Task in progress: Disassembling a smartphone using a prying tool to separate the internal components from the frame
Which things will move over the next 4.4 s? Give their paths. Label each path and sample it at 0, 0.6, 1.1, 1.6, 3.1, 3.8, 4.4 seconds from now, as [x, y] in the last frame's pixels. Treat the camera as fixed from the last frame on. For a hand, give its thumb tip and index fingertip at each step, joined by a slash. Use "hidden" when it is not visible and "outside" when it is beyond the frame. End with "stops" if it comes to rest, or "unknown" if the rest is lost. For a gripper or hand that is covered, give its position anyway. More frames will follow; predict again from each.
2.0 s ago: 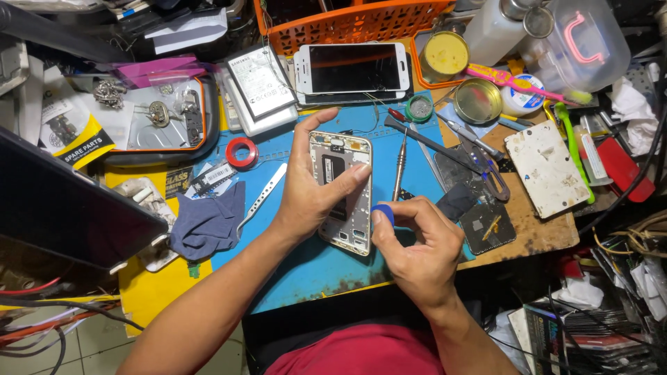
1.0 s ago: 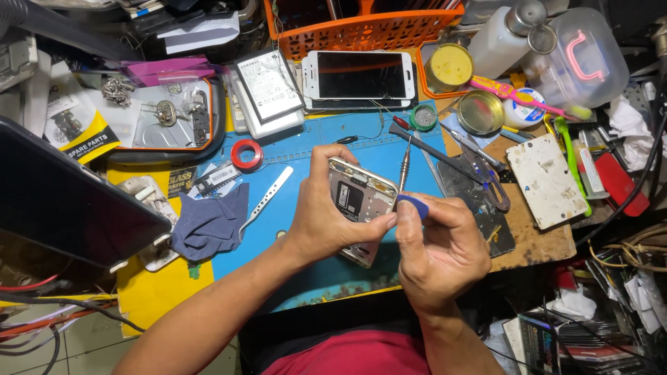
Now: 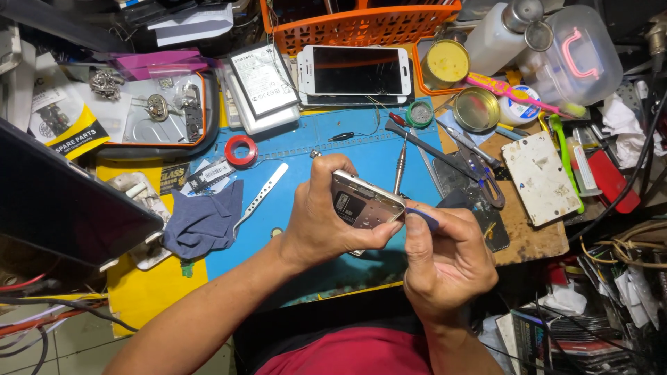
smartphone inner chassis with battery and circuit board: [366, 205] [376, 214] [382, 216] [382, 213] [378, 228] [355, 186] [361, 187]
gold smartphone back housing: [370, 190] [381, 202] [392, 207] [393, 206] [383, 222] [357, 181] [363, 184]
blue plastic prying pick: [422, 217] [427, 226] [425, 230] [424, 226] [410, 255] [374, 212] [404, 207]
left hand: [394, 226]/[348, 176] [398, 230]/[361, 183] [400, 248]/[370, 191] [394, 239]/[363, 191] [393, 229]/[364, 204] [384, 207]/[336, 176] [386, 204]/[338, 175]
right hand: [416, 215]/[422, 210] [421, 224]/[425, 215] [419, 228]/[422, 224] [418, 221]/[419, 215] [409, 252]/[415, 244] [378, 206]/[367, 203] [388, 200]/[396, 199]

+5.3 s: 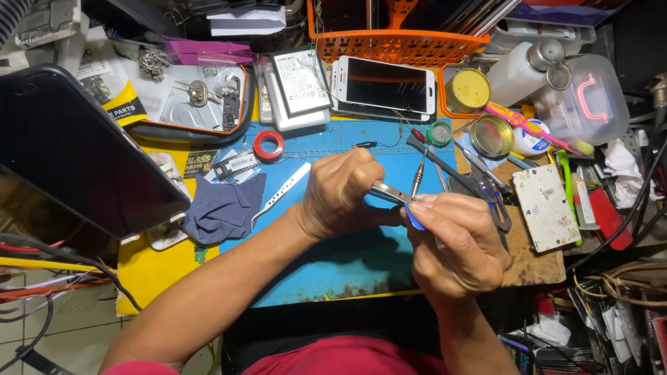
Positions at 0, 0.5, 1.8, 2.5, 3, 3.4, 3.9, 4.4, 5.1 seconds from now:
smartphone inner chassis with battery and circuit board: [387, 195] [394, 198] [409, 196] [403, 198] [398, 196] [392, 196] [390, 195] [385, 191] [367, 180]
gold smartphone back housing: [390, 191] [396, 194] [411, 191] [405, 195] [401, 193] [394, 193] [393, 192] [387, 188] [370, 173]
blue plastic prying pick: [415, 219] [414, 223] [429, 215] [454, 213] [447, 217] [427, 211] [413, 208] [412, 204] [417, 201]
left hand: [411, 204]/[375, 178] [412, 211]/[383, 180] [427, 215]/[408, 171] [379, 198]/[362, 192] [374, 195]/[357, 193] [374, 197]/[360, 196] [373, 196]/[363, 195] [375, 193]/[360, 191] [367, 183]/[368, 174]
right hand: [416, 208]/[416, 207] [413, 213]/[419, 211] [427, 206]/[431, 203] [447, 207]/[453, 207] [446, 213]/[446, 211] [432, 204]/[426, 201] [419, 202]/[414, 200] [420, 200]/[412, 195] [414, 196]/[410, 194]

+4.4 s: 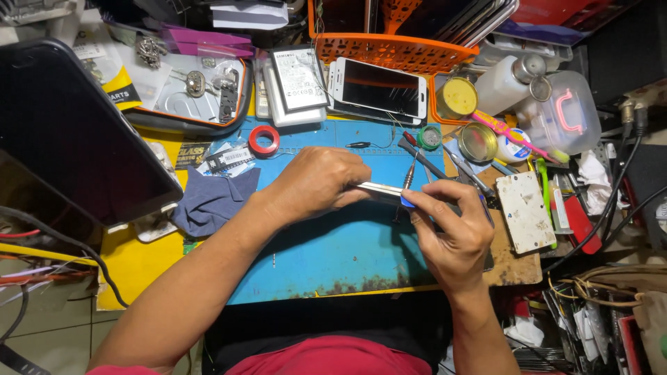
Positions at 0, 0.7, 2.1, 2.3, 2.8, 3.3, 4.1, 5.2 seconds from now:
smartphone inner chassis with battery and circuit board: [379, 190] [364, 176] [362, 182] [360, 182] [357, 181] [358, 181] [359, 184] [355, 188]
gold smartphone back housing: [381, 186] [367, 170] [364, 177] [362, 177] [360, 176] [360, 176] [361, 178] [357, 182]
blue plastic prying pick: [406, 201] [412, 198] [400, 201] [397, 199] [393, 196] [396, 193] [396, 200] [384, 195]
left hand: [370, 191]/[355, 189] [364, 180]/[366, 171] [374, 192]/[371, 186] stops
right hand: [414, 198]/[407, 193] [409, 194]/[406, 191] [401, 199]/[399, 196] [395, 197]/[396, 194] [394, 192]/[392, 193] [394, 193]/[397, 189] [390, 197]/[395, 196] [380, 191]/[384, 188]

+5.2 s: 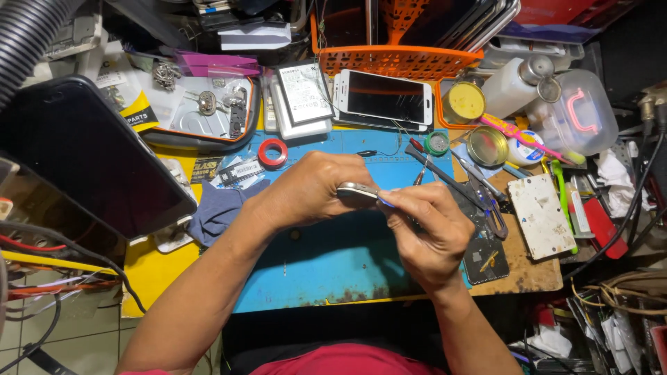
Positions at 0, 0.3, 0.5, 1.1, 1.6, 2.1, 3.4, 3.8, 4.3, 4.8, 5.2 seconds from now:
smartphone inner chassis with battery and circuit board: [359, 196] [361, 199] [360, 198] [389, 203] [379, 199] [376, 199] [382, 182] [379, 184] [378, 184] [379, 183] [373, 182]
gold smartphone back housing: [361, 190] [363, 192] [362, 190] [389, 182] [384, 163] [383, 168] [401, 183] [385, 182] [384, 183] [385, 182] [388, 178]
blue plastic prying pick: [386, 202] [387, 209] [385, 206] [434, 208] [451, 194] [430, 200] [435, 210] stops
left hand: [380, 205]/[373, 198] [383, 209]/[379, 201] [377, 202]/[374, 198] [380, 194]/[390, 188] [376, 181]/[373, 184] [377, 184]/[369, 189] [394, 177]/[357, 112] [394, 186]/[360, 120] [390, 181]/[367, 122] [388, 183]/[369, 123] [381, 178]/[366, 118]
right hand: [382, 198]/[385, 195] [381, 204]/[386, 202] [376, 200]/[377, 196] [426, 204]/[436, 203] [444, 194]/[444, 189] [427, 202]/[428, 193] [401, 214]/[408, 194] [389, 251]/[398, 203] [397, 247]/[398, 205] [398, 249]/[399, 207] [408, 240]/[407, 203]

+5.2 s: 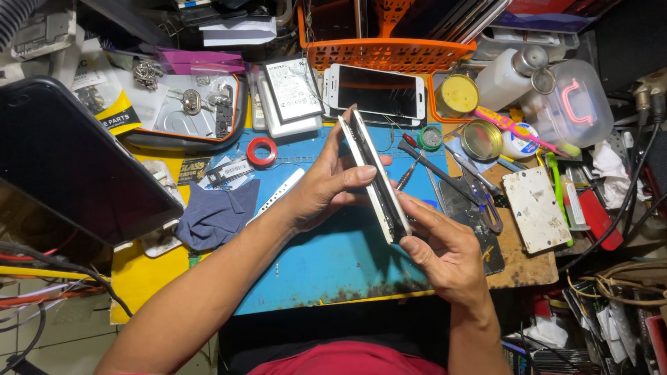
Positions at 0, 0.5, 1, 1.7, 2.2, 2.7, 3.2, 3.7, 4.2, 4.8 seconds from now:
smartphone inner chassis with battery and circuit board: [366, 179] [362, 179] [359, 179] [355, 185] [351, 190] [337, 197] [335, 194] [353, 189] [350, 185] [316, 152]
gold smartphone back housing: [380, 175] [374, 175] [370, 173] [378, 178] [379, 182] [364, 188] [364, 185] [417, 164] [454, 158] [423, 181]
left hand: [373, 175]/[357, 113] [370, 168]/[354, 109] [364, 168]/[354, 107] [362, 178]/[361, 108] [361, 185]/[361, 105] [361, 184]/[363, 113] [366, 175]/[359, 111] [360, 191]/[364, 112] [359, 189]/[384, 137] [335, 151]/[361, 120]
right hand: [402, 238]/[401, 200] [397, 239]/[397, 199] [396, 241]/[403, 204] [395, 262]/[403, 245] [383, 246]/[385, 235] [378, 252]/[374, 241] [374, 248]/[374, 242] [427, 229]/[440, 211] [459, 223]/[481, 198] [443, 237]/[481, 198]

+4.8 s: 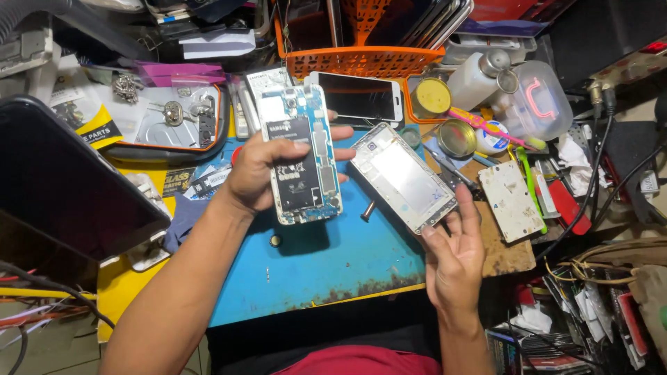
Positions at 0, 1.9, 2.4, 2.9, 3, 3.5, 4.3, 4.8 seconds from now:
smartphone inner chassis with battery and circuit board: [300, 154] [396, 181] [393, 181] [389, 184] [390, 188] [356, 191] [343, 178] [342, 178]
gold smartphone back housing: [403, 177] [344, 234] stops
right hand: [427, 230]/[460, 191] [391, 211]/[395, 193] [391, 211]/[396, 192] [394, 218]/[393, 197] [392, 220]/[392, 198] [375, 223]/[373, 199] [395, 211]/[393, 204] [390, 218]/[388, 211]

